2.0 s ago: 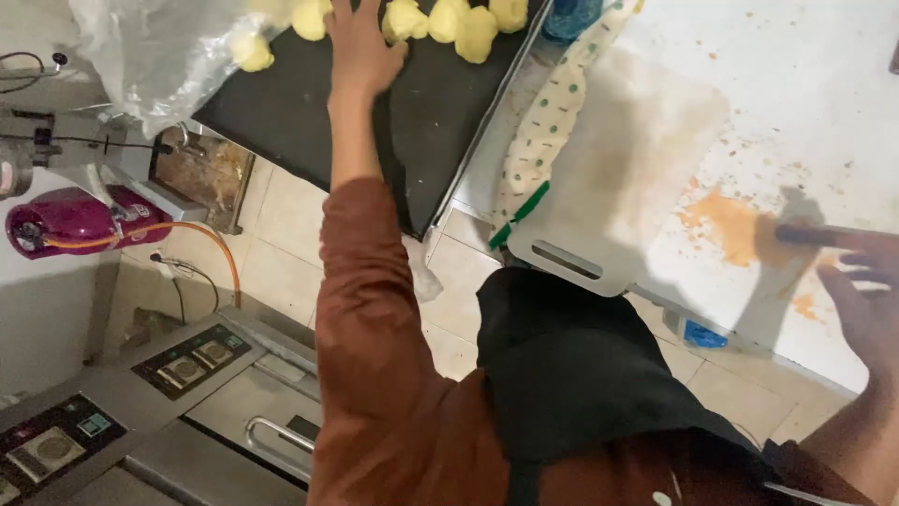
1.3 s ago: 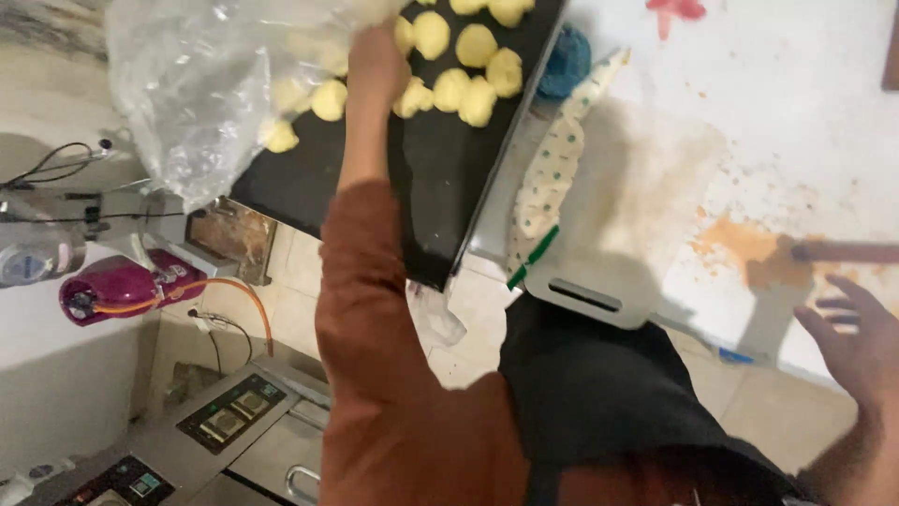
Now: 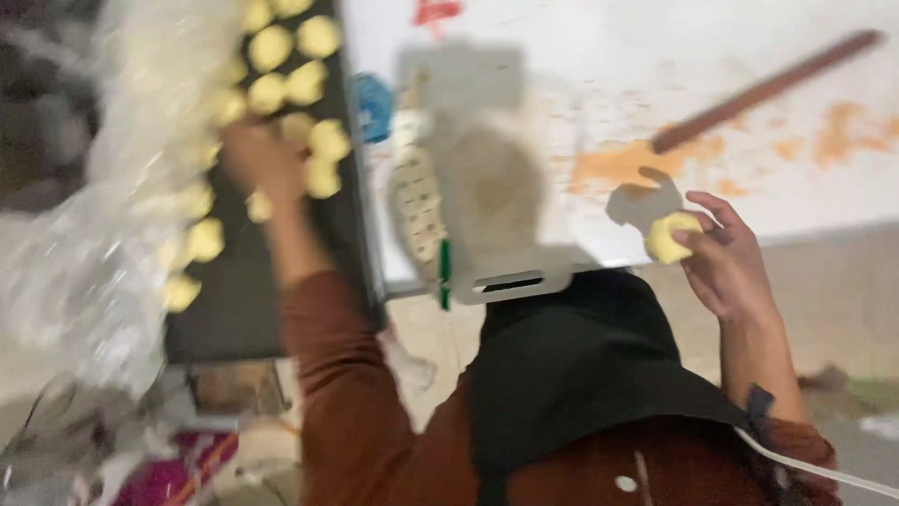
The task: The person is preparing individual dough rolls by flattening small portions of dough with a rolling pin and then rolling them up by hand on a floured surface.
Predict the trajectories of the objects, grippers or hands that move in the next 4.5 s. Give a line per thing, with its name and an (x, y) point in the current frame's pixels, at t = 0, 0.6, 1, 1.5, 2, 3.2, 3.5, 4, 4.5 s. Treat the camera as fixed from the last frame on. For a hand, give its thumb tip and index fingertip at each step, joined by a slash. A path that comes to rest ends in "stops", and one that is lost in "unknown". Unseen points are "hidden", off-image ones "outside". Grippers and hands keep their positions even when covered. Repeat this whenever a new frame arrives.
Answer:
dark wooden rolling pin: (768, 90) (768, 90) (768, 90) (768, 90) (768, 90) (757, 79) (755, 80) (672, 64) (617, 84)
yellow dough piece: (673, 236) (893, 183) (816, 152) (829, 139) (806, 148) (798, 151) (800, 147) (807, 142) (807, 142)
yellow dough piece: hidden (464, 142) (799, 152) (806, 145) (781, 141) (767, 140) (764, 140) (764, 140) (737, 129)
left hand: (309, 129)/(283, 117) (449, 167)/(403, 111) (744, 190)/(751, 130) (761, 175)/(735, 147) (750, 170)/(725, 133) (726, 130)/(702, 106) (725, 110)/(721, 90) (667, 136)/(653, 120) (625, 162)/(607, 151)
right hand: (672, 235)/(685, 200) (861, 190)/outside (787, 168)/(802, 136) (796, 160)/(819, 128) (782, 165)/(793, 114) (784, 161)/(818, 117) (764, 165)/(818, 125) (878, 143)/outside (709, 215)/(709, 144)

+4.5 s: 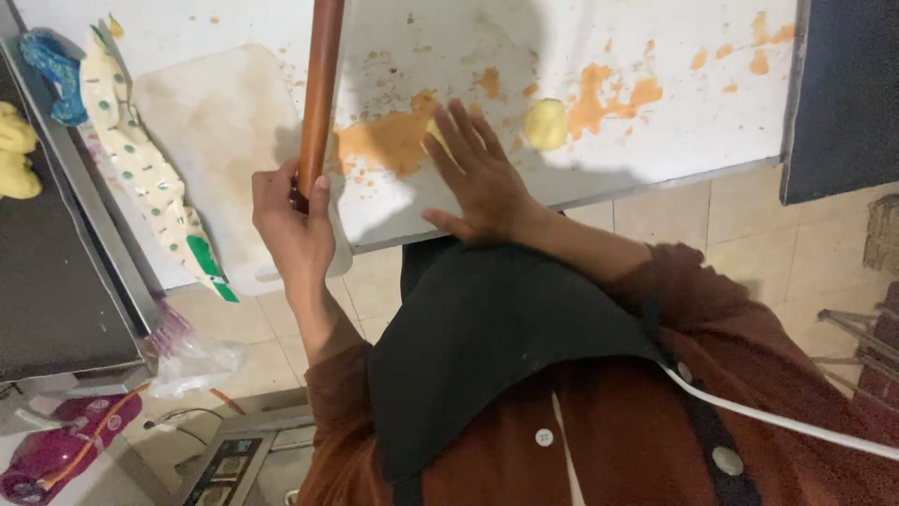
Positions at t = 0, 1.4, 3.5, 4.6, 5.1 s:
dark wooden rolling pin: (323, 70) (440, 93) (444, 60) (349, 33) (349, 33)
yellow dough piece: (444, 131) (446, 129) (444, 119) (471, 161) (484, 115)
left hand: (319, 178)/(300, 164) (365, 61)/(332, 30) (399, 37)/(368, 20) (457, 163)/(458, 158) (477, 115)/(485, 105)
right hand: (420, 226)/(414, 149) (480, 12)/(513, 1) (495, 33)/(516, 51) (478, 164)/(474, 148) (480, 121)/(481, 87)

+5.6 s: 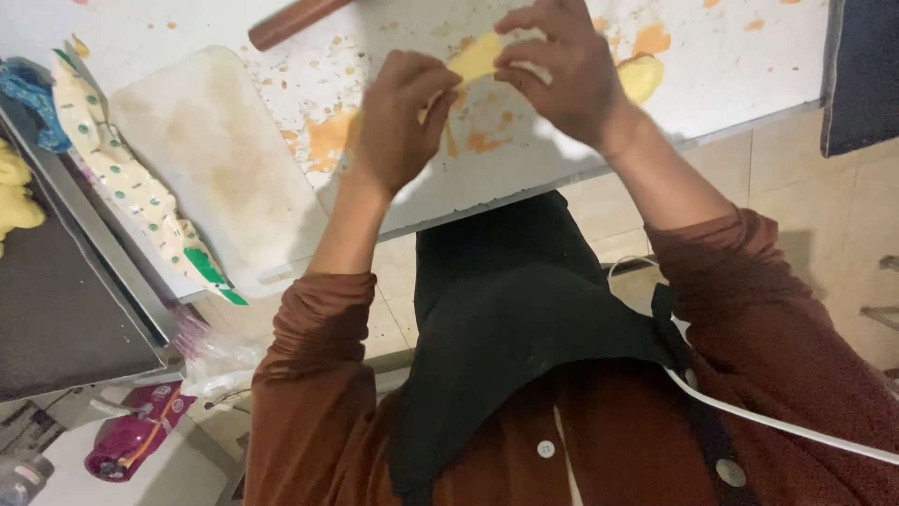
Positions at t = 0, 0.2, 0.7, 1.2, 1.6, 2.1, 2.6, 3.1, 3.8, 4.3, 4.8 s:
yellow dough piece: (476, 59) (481, 112) (483, 124) (481, 127) (483, 134) (484, 134) (487, 130) (491, 126) (487, 133) (489, 124) (487, 132)
left hand: (456, 91)/(460, 85) (461, 139)/(469, 132) (466, 165)/(470, 162) (491, 197)/(499, 160) (494, 211)/(497, 177) (487, 215)/(490, 185) (470, 107)/(463, 112) (466, 90)/(469, 97) (468, 134)/(456, 131) (484, 142)/(487, 134) (482, 154)/(489, 139)
right hand: (490, 72)/(499, 58) (508, 132)/(505, 122) (518, 152)/(512, 151) (499, 199)/(488, 170) (494, 208)/(488, 182) (499, 218)/(494, 184) (485, 103)/(501, 106) (473, 90)/(493, 91) (510, 132)/(508, 117) (492, 134)/(493, 132) (494, 152)/(492, 134)

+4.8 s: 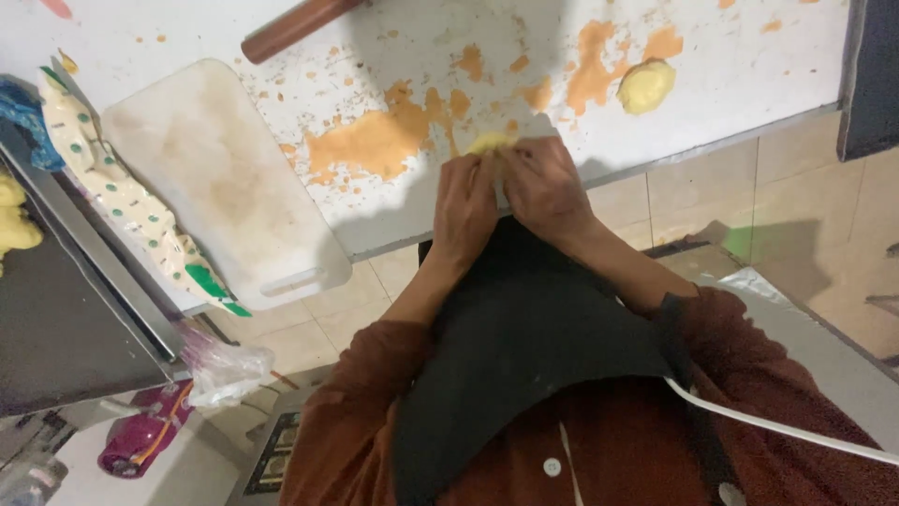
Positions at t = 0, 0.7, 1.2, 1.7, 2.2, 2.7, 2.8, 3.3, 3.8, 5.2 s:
yellow dough piece: (492, 145) (491, 149) (492, 158) (493, 148) (494, 164) (494, 166) (498, 179) (499, 194) (500, 156) (512, 117)
left hand: (486, 167)/(493, 152) (482, 188)/(485, 163) (490, 194)/(496, 169) (491, 196)/(498, 167) (464, 173)/(469, 164) (475, 174)/(474, 168) (481, 188)/(482, 185) (489, 197)/(485, 162) (489, 175)/(490, 116) (447, 135)/(422, 66)
right hand: (499, 165)/(497, 147) (497, 192)/(499, 161) (497, 197)/(496, 167) (498, 199)/(495, 169) (527, 157)/(526, 152) (514, 161)/(518, 160) (516, 178)/(518, 181) (504, 194)/(505, 164) (504, 171)/(509, 110) (520, 151)/(526, 103)

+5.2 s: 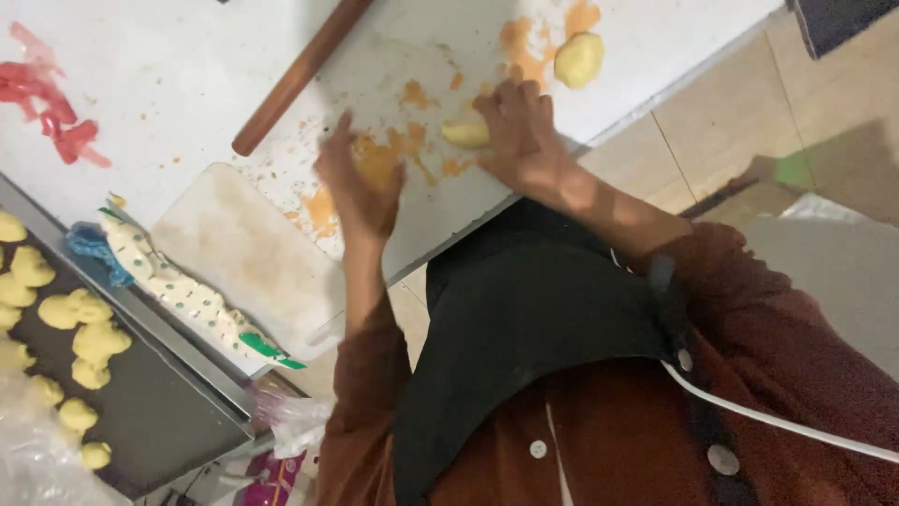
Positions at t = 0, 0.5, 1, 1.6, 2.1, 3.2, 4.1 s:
dark wooden rolling pin: (312, 62) (312, 62) (312, 62) (312, 62) (312, 62) (312, 62) (350, 64)
yellow dough piece: (579, 59) (579, 59) (579, 59) (579, 59) (579, 59) (445, 141) (443, 145)
yellow dough piece: (469, 134) (545, 119) (751, 15) outside outside hidden hidden
left hand: (406, 167)/(362, 120) (466, 151)/(430, 104) (546, 114)/(518, 61) (551, 116)/(522, 64) (549, 118)/(517, 78) (338, 260)/(315, 242) (337, 112)/(330, 97)
right hand: (485, 161)/(476, 118) (566, 120)/(531, 100) unknown

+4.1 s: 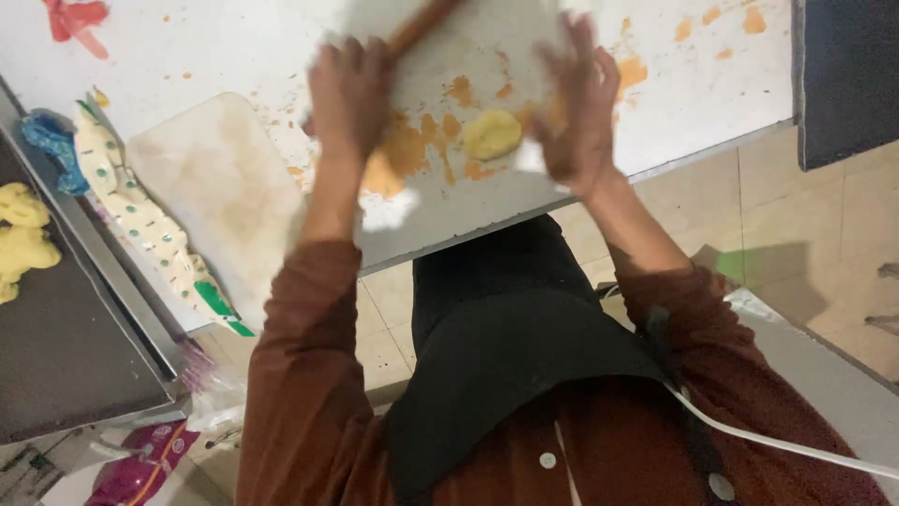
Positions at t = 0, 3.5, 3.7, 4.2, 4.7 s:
yellow dough piece: (492, 135) (486, 98) (490, 112) (495, 122) (488, 94)
right hand: (551, 92)/(566, 31) (496, 89)/(503, 39) (497, 100)/(502, 76) (511, 107)/(512, 104) (505, 93)/(505, 98)

